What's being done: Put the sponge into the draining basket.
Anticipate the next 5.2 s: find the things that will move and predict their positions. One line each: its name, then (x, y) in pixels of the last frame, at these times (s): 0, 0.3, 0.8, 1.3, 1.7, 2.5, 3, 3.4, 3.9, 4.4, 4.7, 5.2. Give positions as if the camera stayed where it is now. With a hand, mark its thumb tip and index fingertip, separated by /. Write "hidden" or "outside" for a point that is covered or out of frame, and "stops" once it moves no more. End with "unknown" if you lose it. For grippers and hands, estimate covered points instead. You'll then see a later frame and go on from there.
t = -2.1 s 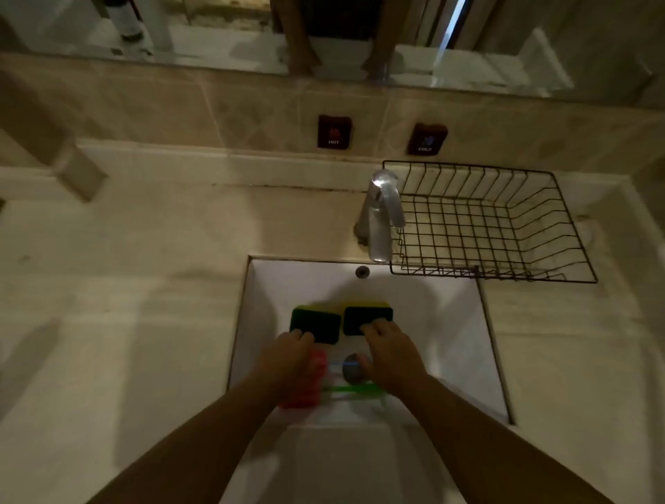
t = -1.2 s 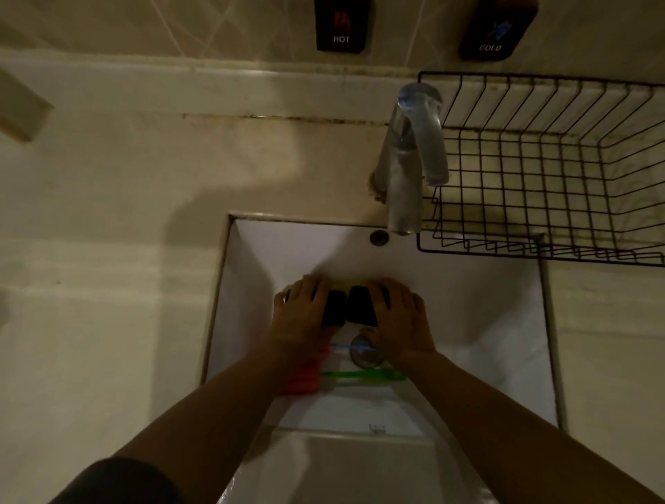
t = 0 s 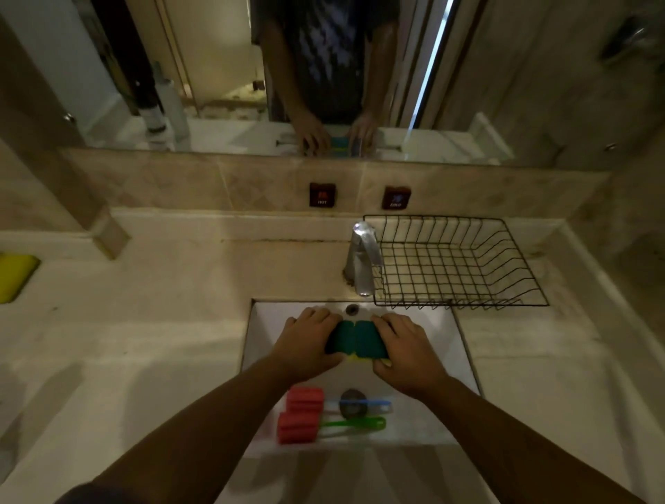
green and yellow sponge: (331, 338) (344, 304) (406, 265) (421, 249) (407, 251) (401, 250) stops
green and yellow sponge: (378, 339) (395, 309) (459, 270) (463, 248) (445, 251) stops
left hand: (344, 355)/(341, 319) (359, 322)/(355, 286) (421, 281)/(411, 248) (429, 263)/(425, 234) (415, 260)/(415, 238) (408, 259)/(406, 241) (410, 255)/(409, 238) (408, 257)/(406, 241) (415, 259)/(404, 244) (420, 255)/(410, 243) (419, 256)/(420, 250) (414, 295)/(410, 285)
right hand: (371, 359)/(372, 316) (386, 328)/(387, 280) (440, 290)/(442, 246) (451, 266)/(447, 233) (434, 269)/(433, 239) (432, 260)/(432, 245) (428, 258)/(430, 243) (431, 258)/(430, 243) (428, 255)/(431, 246) (427, 258)/(428, 243) (433, 261)/(437, 252) (416, 299)/(423, 280)

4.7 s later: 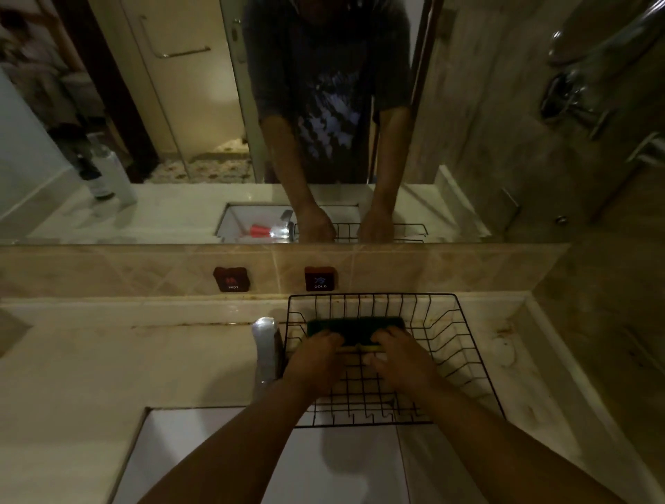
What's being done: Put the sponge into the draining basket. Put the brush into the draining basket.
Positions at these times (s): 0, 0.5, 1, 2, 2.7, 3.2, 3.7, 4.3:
blue-handled brush with red sponge head: outside outside outside outside outside outside (240, 500) (244, 447)
left hand: (343, 352)/(347, 342) (302, 431)/(304, 412) outside/(221, 470) outside outside outside outside outside
right hand: (364, 355)/(372, 340) (312, 431)/(329, 399) outside/(267, 468) outside outside outside (258, 503)/outside (259, 456)/(275, 468)

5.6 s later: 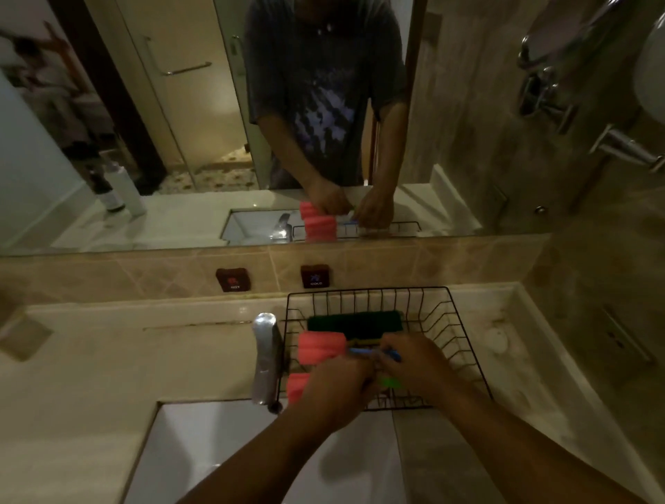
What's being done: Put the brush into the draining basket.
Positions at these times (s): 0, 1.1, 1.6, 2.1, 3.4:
blue-handled brush with red sponge head: (356, 351) (354, 359) (355, 361) (355, 359) (342, 376)
green-handled brush with red sponge head: (348, 385) (353, 385) (353, 386) (354, 386) (335, 410)
left hand: (377, 375)/(374, 377) (375, 373)/(378, 368) (376, 377)/(376, 376) (374, 375)/(373, 381) (326, 399)/(332, 394)
right hand: (376, 353)/(383, 361) (368, 362)/(369, 352) (370, 363)/(369, 353) (367, 358)/(370, 353) (336, 383)/(343, 376)

